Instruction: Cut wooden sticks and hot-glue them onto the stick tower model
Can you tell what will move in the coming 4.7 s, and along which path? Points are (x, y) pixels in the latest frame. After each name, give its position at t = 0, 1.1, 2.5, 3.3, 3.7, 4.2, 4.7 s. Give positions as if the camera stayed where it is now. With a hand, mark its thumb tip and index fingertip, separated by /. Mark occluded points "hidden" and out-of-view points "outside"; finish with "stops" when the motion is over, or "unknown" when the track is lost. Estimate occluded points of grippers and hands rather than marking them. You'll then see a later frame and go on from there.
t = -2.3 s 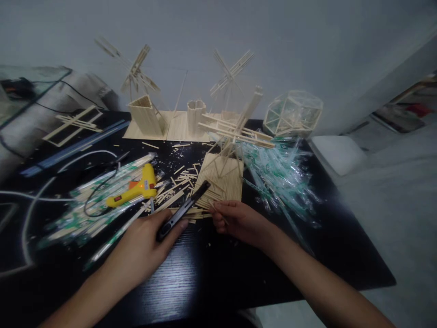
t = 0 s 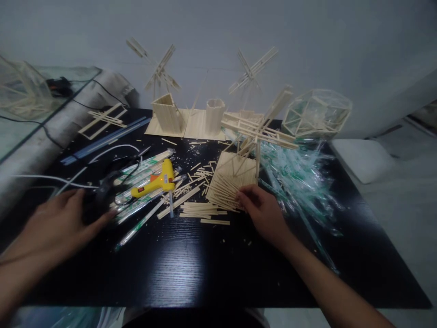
yellow hot glue gun: (158, 181) hidden (188, 197) (188, 196) (186, 193) (184, 190) hidden
black cutting pliers: (104, 193) hidden (115, 195) stops
short wooden stick: hidden hidden (231, 198) (229, 201) (228, 204) (226, 206) (225, 209)
right hand: (237, 193)/(237, 197) (239, 193)/(240, 189) (230, 227)/(231, 182) (230, 231)/(229, 186) (229, 233)/(227, 187) (227, 237)/(223, 188) (228, 239)/(223, 189)

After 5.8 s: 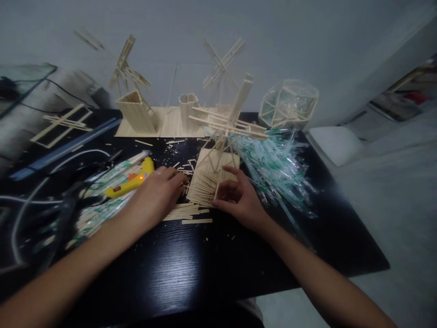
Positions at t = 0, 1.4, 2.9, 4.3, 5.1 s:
short wooden stick: (218, 185) (210, 197) (207, 200) (201, 205) (199, 195)
left hand: (182, 185)/(183, 185) (205, 207)/(202, 205) (207, 207)/(205, 203) (197, 196)/(195, 196) (185, 186)/(185, 190)
right hand: (212, 204)/(222, 170) (209, 216)/(210, 180) (209, 218)/(207, 181) (207, 221)/(196, 185) (212, 210)/(205, 193)

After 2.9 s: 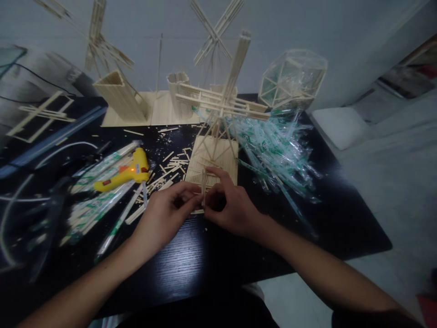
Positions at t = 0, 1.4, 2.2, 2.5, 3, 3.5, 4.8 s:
short wooden stick: (204, 190) (197, 195) (194, 185) (194, 181) (194, 183) (196, 185) (199, 185)
short wooden stick: (202, 191) (196, 195) (193, 187) (194, 182) (194, 184) (196, 186) (199, 186)
left hand: (204, 197)/(203, 193) (193, 187)/(190, 187) (179, 177)/(179, 181) (187, 185)/(182, 174) (184, 187)/(182, 181) (185, 190)/(183, 184) (185, 193)/(184, 188)
right hand: (206, 208)/(203, 170) (205, 211)/(191, 175) (209, 200)/(201, 182) (210, 186)/(209, 182) stops

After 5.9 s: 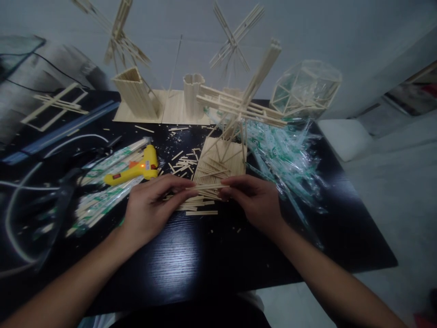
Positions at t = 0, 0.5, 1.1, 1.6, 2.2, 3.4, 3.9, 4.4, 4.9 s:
short wooden stick: (208, 187) (208, 185) (208, 186) (204, 181) (200, 178) (199, 174) (210, 186) (208, 195) (208, 198)
short wooden stick: (208, 188) (207, 186) (207, 187) (204, 182) (200, 179) (199, 175) (209, 187) (208, 197) (208, 199)
left hand: (194, 191)/(194, 187) (194, 189)/(191, 189) (190, 183)/(186, 200) (182, 177)/(178, 196) (179, 176)/(176, 192) (176, 174)/(177, 190) (190, 184)/(187, 200) (200, 191)/(195, 210) (202, 195)/(199, 211)
right hand: (220, 188)/(221, 184) (223, 187)/(224, 182) (223, 186)/(224, 183) (224, 185)/(226, 176) (235, 174)/(236, 185) (229, 173)/(230, 184) (215, 199)/(220, 174) (214, 198)/(212, 197) (211, 203)/(210, 199)

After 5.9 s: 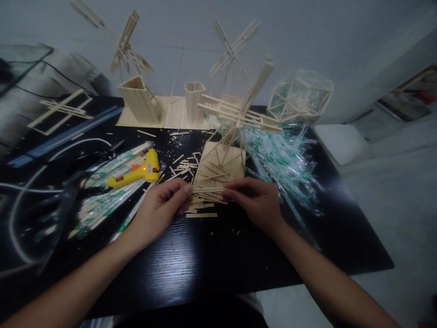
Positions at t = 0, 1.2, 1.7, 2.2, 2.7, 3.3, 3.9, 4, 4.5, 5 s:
yellow hot glue gun: (139, 171) (139, 171) (139, 171) (139, 171) (139, 171) (145, 168) (142, 161) (138, 158) (166, 186) (168, 189)
short wooden stick: (208, 190) (209, 193) (210, 198) (212, 193) (197, 230) stops
short wooden stick: (208, 190) (209, 193) (210, 199) (211, 194) (197, 231) stops
left hand: (191, 185)/(186, 206) (200, 193)/(199, 194) (202, 201)/(204, 199) (198, 192)/(197, 195) (192, 212)/(185, 222) (137, 171)/(135, 160) (143, 171)/(138, 159) (145, 169)/(141, 162) (170, 197)/(174, 199) (171, 200)/(175, 202)
right hand: (221, 192)/(223, 189) (215, 198)/(216, 194) (213, 202)/(215, 198) (214, 198)/(216, 191) (217, 194)/(216, 188) (219, 195)/(216, 197) (223, 182)/(229, 172) (219, 186)/(227, 167) (216, 195)/(223, 166) (215, 203)/(221, 163)

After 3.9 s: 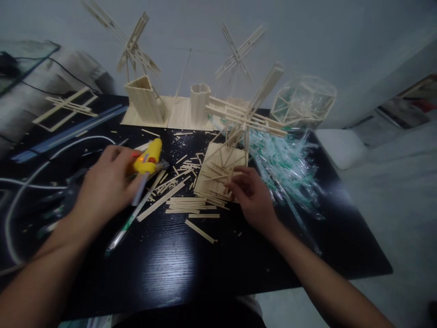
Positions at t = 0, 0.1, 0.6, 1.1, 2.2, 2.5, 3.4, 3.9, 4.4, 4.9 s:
yellow hot glue gun: (147, 159) (144, 156) (172, 186) (174, 189) (175, 194) (175, 195) (175, 193) (172, 188) (167, 184) (160, 170)
short wooden stick: (229, 180) (227, 179) (223, 179) (222, 182) (218, 190) (218, 191) (216, 195) (214, 198) (213, 204) (228, 178)
left hand: (147, 169)/(142, 158) (150, 168)/(145, 161) (175, 197)/(178, 199) (176, 199)/(179, 201) (175, 204)/(178, 206) (175, 208)/(178, 207) (177, 204)/(180, 203) (174, 200)/(171, 204) (171, 195)/(168, 200) (158, 181)/(154, 167)
right hand: (227, 183)/(233, 173) (223, 186)/(231, 168) (220, 195)/(227, 167) (219, 204)/(225, 164) (217, 216)/(218, 172) (217, 218)/(216, 173) (216, 222)/(214, 175) (216, 227)/(212, 179) (216, 234)/(209, 181) (221, 199)/(230, 163)

